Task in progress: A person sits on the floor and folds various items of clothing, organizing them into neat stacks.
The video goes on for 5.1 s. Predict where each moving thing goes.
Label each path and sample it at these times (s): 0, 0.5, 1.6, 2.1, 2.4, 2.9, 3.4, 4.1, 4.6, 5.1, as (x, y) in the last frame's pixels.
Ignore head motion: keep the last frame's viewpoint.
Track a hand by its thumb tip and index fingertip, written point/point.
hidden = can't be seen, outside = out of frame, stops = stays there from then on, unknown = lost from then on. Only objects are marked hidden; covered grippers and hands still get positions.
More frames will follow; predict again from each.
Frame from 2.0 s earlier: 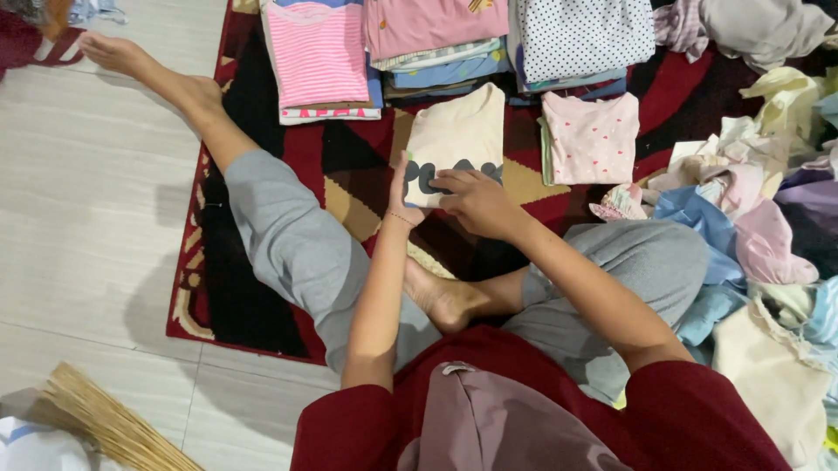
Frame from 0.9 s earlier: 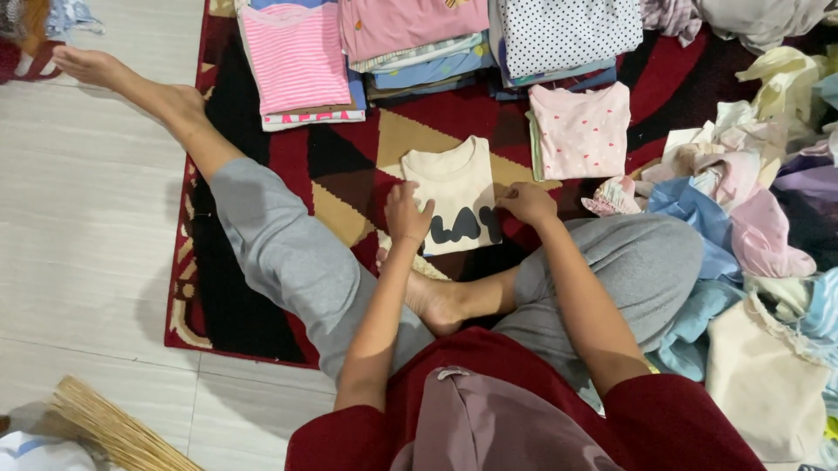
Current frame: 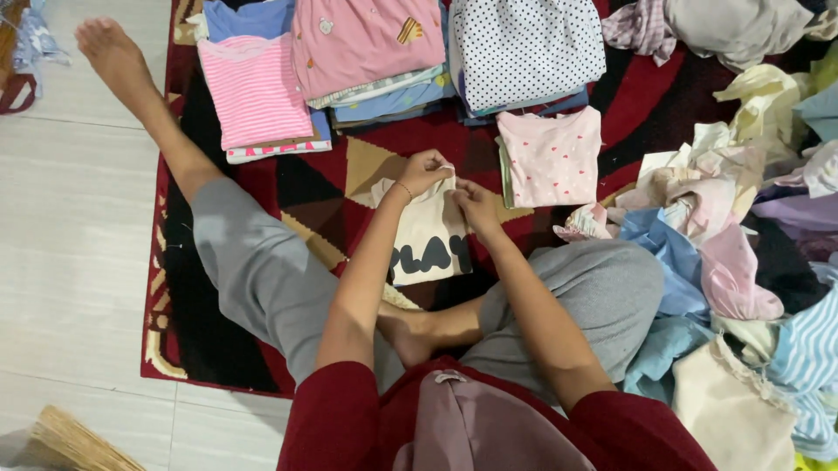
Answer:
cream PLAY t-shirt: (427, 229) (426, 230) (415, 247) (400, 251) (396, 250) (394, 248) (406, 248) (369, 243) (194, 80) (242, 95)
left hand: (450, 173)/(447, 169) (447, 164)/(435, 150) (416, 273)/(401, 259) (449, 279)/(444, 254) (456, 283)/(456, 254) (455, 286)/(458, 253) (418, 265)/(374, 246) (356, 268)/(363, 267) (362, 265)/(372, 257) (386, 261)/(395, 255)
right hand: (454, 193)/(452, 181) (462, 210)/(467, 203) (463, 270)/(468, 261) (445, 212)/(445, 205) (424, 204)/(426, 193) (468, 147)/(474, 160) (438, 270)/(454, 263) (389, 236)/(384, 201) (252, 113)/(253, 70) (311, 132)/(313, 115)

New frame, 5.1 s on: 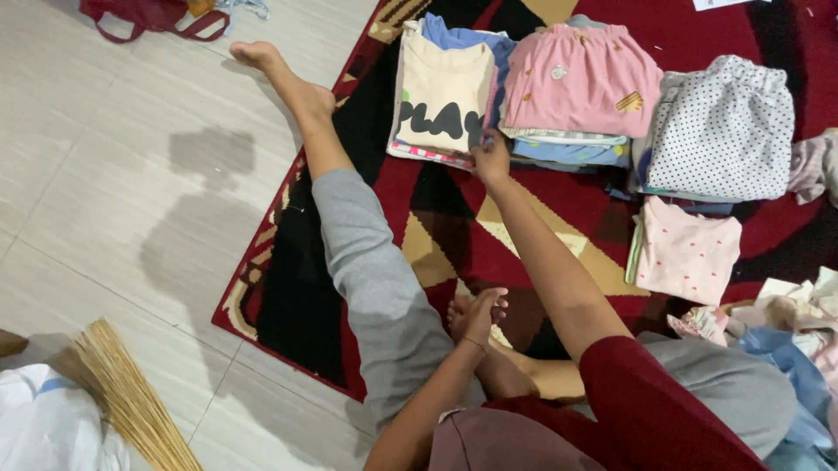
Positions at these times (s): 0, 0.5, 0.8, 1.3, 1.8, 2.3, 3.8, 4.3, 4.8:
blue and white striped shirt: outside outside outside outside outside outside (541, 274) (532, 270) (531, 261)
small folded stack with pink heart-print top: (686, 251) (686, 251) (686, 251) (686, 251) (686, 251) (686, 251) (686, 251) (664, 248) (701, 243)
left hand: (496, 293)/(504, 290) (521, 301)/(515, 292) (530, 306)/(530, 290) (524, 300)/(525, 286) (527, 298)/(527, 287) (530, 301)/(531, 289) (419, 219)/(401, 213) (513, 295)/(509, 264) (514, 300)/(521, 271)
right hand: (474, 149)/(481, 134) (513, 307)/(512, 276) (520, 379)/(522, 364) (806, 369)/(830, 352) outside outside (571, 377)/(550, 360) (697, 263)/(706, 265) (714, 255)/(736, 235)

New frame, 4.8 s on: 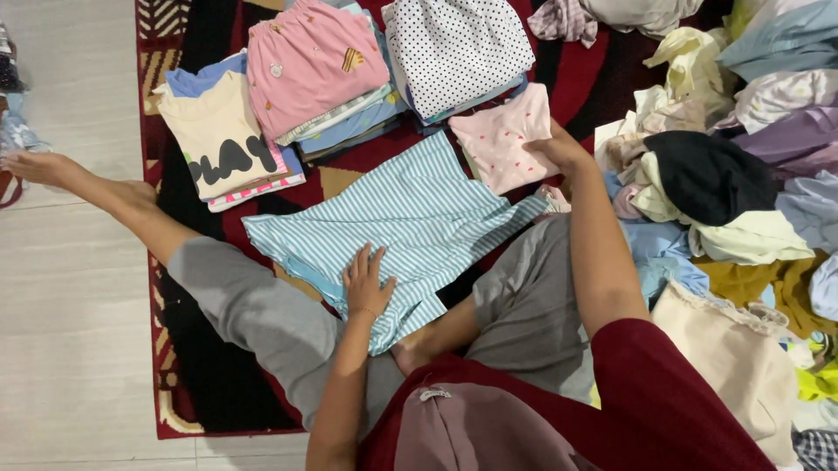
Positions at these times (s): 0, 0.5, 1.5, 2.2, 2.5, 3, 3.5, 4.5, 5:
blue and white striped shirt: (393, 233) (386, 236) (397, 264) (387, 240) (409, 247) (414, 211) (408, 209) (389, 199) (393, 183)
small folded stack with pink heart-print top: (507, 139) (537, 142) stops
left hand: (392, 276)/(383, 248) (427, 314)/(413, 296) (288, 293)/(288, 275) (238, 342)/(251, 318) (306, 331)/(310, 318) (312, 247)/(298, 245) (305, 241)/(304, 261) (140, 208)/(106, 215) (212, 274)/(184, 262)
right hand: (522, 143)/(537, 113) (522, 155)/(522, 150) (546, 246)/(533, 232) (591, 218)/(570, 198) (548, 235)/(537, 230) (504, 200)/(518, 179) (511, 181)/(528, 187) (591, 86)/(585, 84) (589, 142)/(583, 140)

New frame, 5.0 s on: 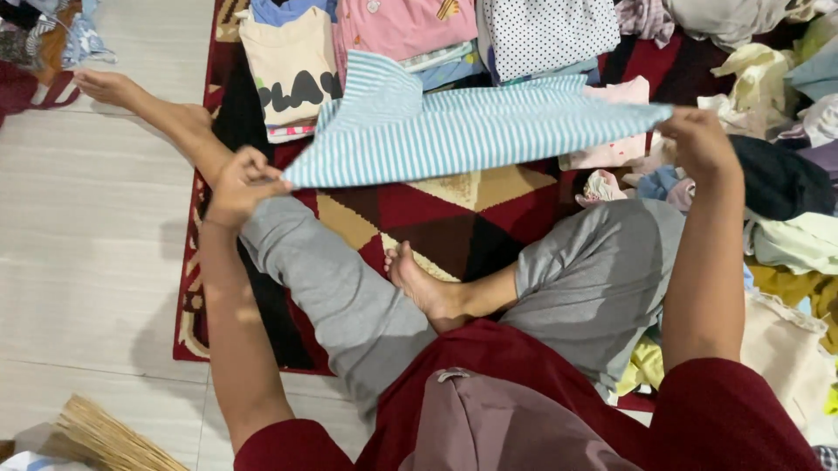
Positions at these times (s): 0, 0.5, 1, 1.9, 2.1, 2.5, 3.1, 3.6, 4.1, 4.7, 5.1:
blue and white striped shirt: (471, 131) (467, 167) (467, 168) (466, 169) (470, 168) (471, 168) (465, 167) (464, 167) (462, 167) (464, 170) (464, 174)
left hand: (282, 188)/(261, 170) (335, 244)/(333, 226) (341, 241)/(338, 240) (374, 222)/(358, 211) (423, 207)/(426, 211) (406, 223)/(406, 232) (398, 216)/(402, 229) (396, 215)/(402, 228) (395, 215)/(400, 227) (393, 215)/(399, 229) (361, 211)/(371, 215)
right hand: (665, 125)/(659, 123) (622, 196)/(611, 196) (594, 205)/(603, 185) (591, 166)/(600, 160) (489, 194)/(485, 196) (516, 202)/(516, 213) (579, 171)/(579, 168) (535, 187)/(529, 189) (514, 195)/(504, 199) (545, 225)/(545, 228) (528, 182)/(530, 194)

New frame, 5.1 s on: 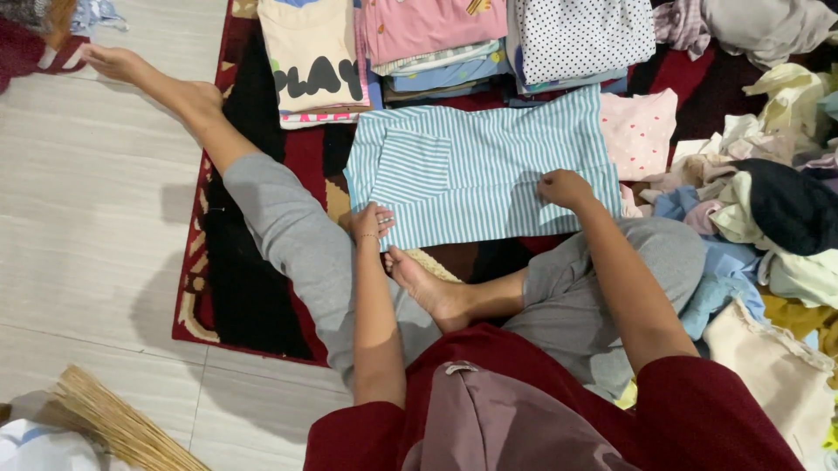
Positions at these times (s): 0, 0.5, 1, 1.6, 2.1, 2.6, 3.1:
left hand: (375, 204)/(384, 209) (377, 196)/(378, 195) (351, 192)/(366, 193) (383, 203)/(359, 189) (410, 206)/(410, 191) (438, 214)/(412, 186) (401, 192)/(360, 187)
right hand: (547, 185)/(548, 197) (441, 145)/(435, 132) (426, 214)/(423, 213) (448, 212)/(456, 193) (434, 211)/(432, 200) (443, 230)/(449, 190) (511, 172)/(532, 144)

